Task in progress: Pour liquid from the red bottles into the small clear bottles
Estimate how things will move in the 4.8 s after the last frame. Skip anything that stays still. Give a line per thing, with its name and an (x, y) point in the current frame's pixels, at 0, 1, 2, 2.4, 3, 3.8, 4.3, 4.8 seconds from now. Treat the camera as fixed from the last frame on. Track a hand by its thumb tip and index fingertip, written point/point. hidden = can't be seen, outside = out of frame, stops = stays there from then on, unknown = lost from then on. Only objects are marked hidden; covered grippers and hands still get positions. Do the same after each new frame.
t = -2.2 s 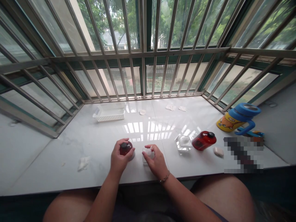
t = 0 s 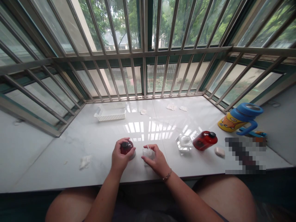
small black bottle cap: (124, 144) (124, 144) (124, 144) (124, 144) (124, 144) (123, 146) (124, 144) (109, 147)
left hand: (133, 147)/(127, 143) (134, 148)/(125, 140) (134, 148)/(127, 142) (134, 148)/(127, 142) (134, 148)/(127, 142) (128, 145)/(124, 142) (125, 147)/(127, 142) (113, 148)/(109, 146)

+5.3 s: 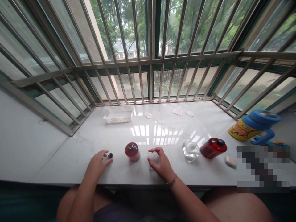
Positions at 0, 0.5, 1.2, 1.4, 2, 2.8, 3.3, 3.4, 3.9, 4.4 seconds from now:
small clear square bottle: (154, 159) (154, 162) (156, 167) (157, 169) (156, 169) (155, 169) (155, 169) (155, 168) (155, 158) (163, 164)
small translucent bottle cap: hidden hidden (155, 165) (156, 166) (154, 167) (93, 160) (96, 161) stops
left hand: (111, 158)/(109, 153) (136, 167)/(135, 166) (157, 176)/(154, 166) (159, 174)/(158, 162) (159, 170)/(158, 163) (94, 163)/(97, 158) (97, 163)/(98, 157) (100, 161)/(100, 155) (139, 153)/(131, 140) (143, 156)/(140, 146)
right hand: (150, 160)/(151, 152) (149, 164)/(154, 153) (150, 170)/(157, 156) (150, 170)/(157, 156) (150, 170)/(156, 158) (150, 170)/(155, 158) (150, 171)/(154, 158) (150, 169)/(154, 158) (149, 159)/(155, 149) (162, 167)/(163, 154)

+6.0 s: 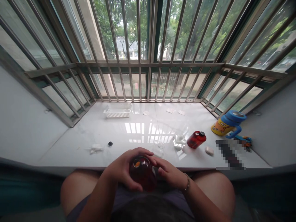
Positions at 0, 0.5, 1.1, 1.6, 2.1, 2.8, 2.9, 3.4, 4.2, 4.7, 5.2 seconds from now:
red plastic bottle: (143, 173) (149, 201) (175, 164) (176, 151) (173, 153) (172, 150) (172, 150) (171, 146) (171, 145) stops
small clear square bottle: (158, 149) (158, 149) (158, 149) (156, 148) (149, 152) (155, 162) (155, 162) (153, 162) (152, 162) stops
left hand: (142, 196)/(152, 155) outside/(166, 175) (160, 159)/(159, 138) (158, 158)/(158, 143) (151, 163)/(148, 147) (158, 174)/(153, 150) (158, 173)/(153, 150) (157, 172)/(153, 150) stops

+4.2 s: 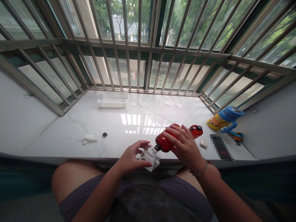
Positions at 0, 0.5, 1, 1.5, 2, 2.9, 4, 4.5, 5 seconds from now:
small clear square bottle: (151, 158) (149, 158) (149, 158) (149, 157) (148, 157) (147, 155) stops

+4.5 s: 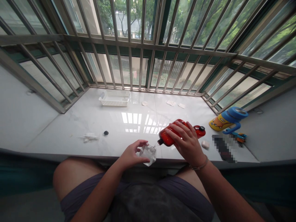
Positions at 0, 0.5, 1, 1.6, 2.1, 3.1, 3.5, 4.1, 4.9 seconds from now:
red plastic bottle: (173, 133) (173, 133) (173, 132) (173, 132) (172, 132) (169, 132) (167, 132) (165, 133) (164, 133)
right hand: (175, 136)/(166, 131) (175, 136)/(166, 130) (176, 135)/(166, 130) (174, 135)/(165, 130) (174, 135)/(164, 131) (172, 136)/(160, 133) (171, 136)/(159, 134) (168, 137)/(157, 135) (166, 137)/(156, 136)

